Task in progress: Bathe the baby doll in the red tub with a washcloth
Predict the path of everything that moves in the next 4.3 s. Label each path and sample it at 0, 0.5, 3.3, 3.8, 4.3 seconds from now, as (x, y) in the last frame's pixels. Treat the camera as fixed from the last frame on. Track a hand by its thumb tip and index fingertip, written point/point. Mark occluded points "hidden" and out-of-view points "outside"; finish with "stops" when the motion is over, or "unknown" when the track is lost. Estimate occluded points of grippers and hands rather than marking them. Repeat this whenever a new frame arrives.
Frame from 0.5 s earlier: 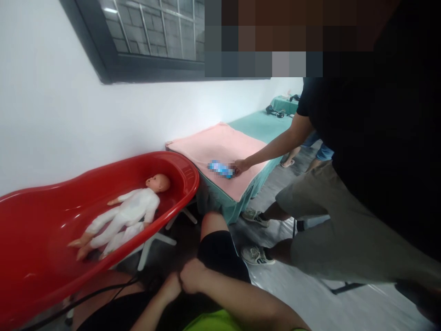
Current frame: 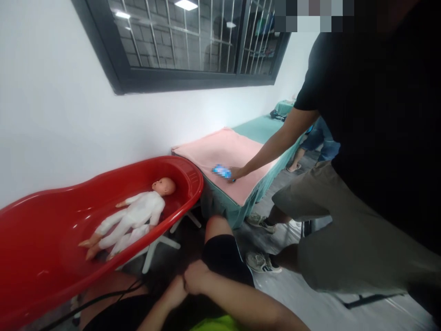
white patterned washcloth: (131, 239) (131, 239) (137, 222) (141, 207) (154, 209)
left hand: (199, 287)/(199, 285) (189, 282)/(194, 276) (124, 213)/(125, 211) unknown
right hand: (186, 288)/(189, 283) (187, 280)/(189, 274) (127, 205)/(121, 206) (133, 194)/(134, 197) (149, 190)/(144, 193)

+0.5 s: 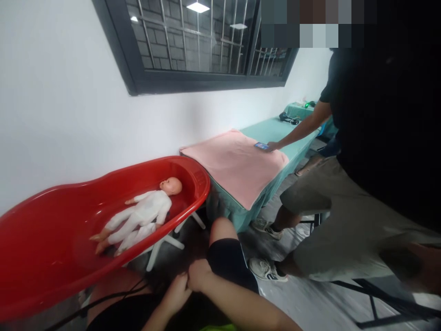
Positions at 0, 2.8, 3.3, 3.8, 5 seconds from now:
white patterned washcloth: (137, 237) (145, 221) (149, 207) (160, 209) (173, 183)
left hand: (192, 285)/(198, 279) (133, 212)/(134, 210) unknown
right hand: (191, 283)/(193, 276) (136, 205)/(130, 205) (143, 194)/(143, 197) (157, 191)/(152, 193) (172, 176)/(172, 181)

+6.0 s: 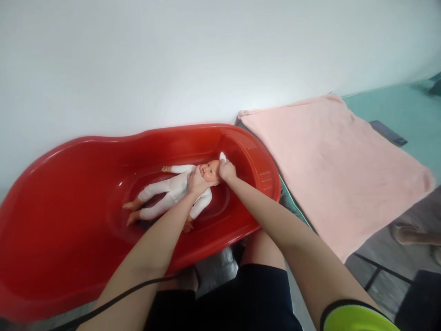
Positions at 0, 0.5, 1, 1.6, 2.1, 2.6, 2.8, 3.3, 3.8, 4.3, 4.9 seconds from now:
white patterned washcloth: (223, 159) (212, 155) (221, 157) (220, 157) (218, 173) (210, 153) (216, 155) (207, 164) (210, 158) (209, 165) (207, 158)
right hand: (223, 157)/(220, 160) (214, 153)/(213, 159) (221, 158)/(220, 157) (220, 154)/(215, 161) (224, 159)/(215, 166) (213, 152)/(210, 155) (218, 153)/(215, 157) (202, 167)/(200, 163) (211, 157)/(209, 155) (204, 172)/(204, 163) (204, 160)/(203, 155)

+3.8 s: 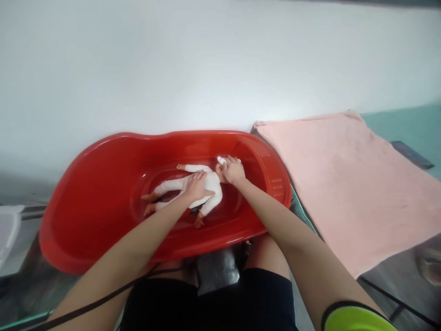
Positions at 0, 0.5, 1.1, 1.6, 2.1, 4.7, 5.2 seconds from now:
white patterned washcloth: (223, 162) (222, 168) (220, 162) (232, 161) (219, 164) (203, 173) (162, 187)
left hand: (212, 192)/(207, 172) (199, 194)/(197, 178) (198, 194)/(195, 178) (198, 194)/(195, 178) (222, 182)/(215, 169) (166, 211)/(167, 180) (162, 213)/(163, 195)
right hand: (225, 161)/(222, 159) (217, 174)/(217, 166) (218, 163)/(217, 159) (232, 162)/(230, 165) (218, 167)/(216, 161) (205, 180)/(205, 168) (162, 193)/(160, 184)

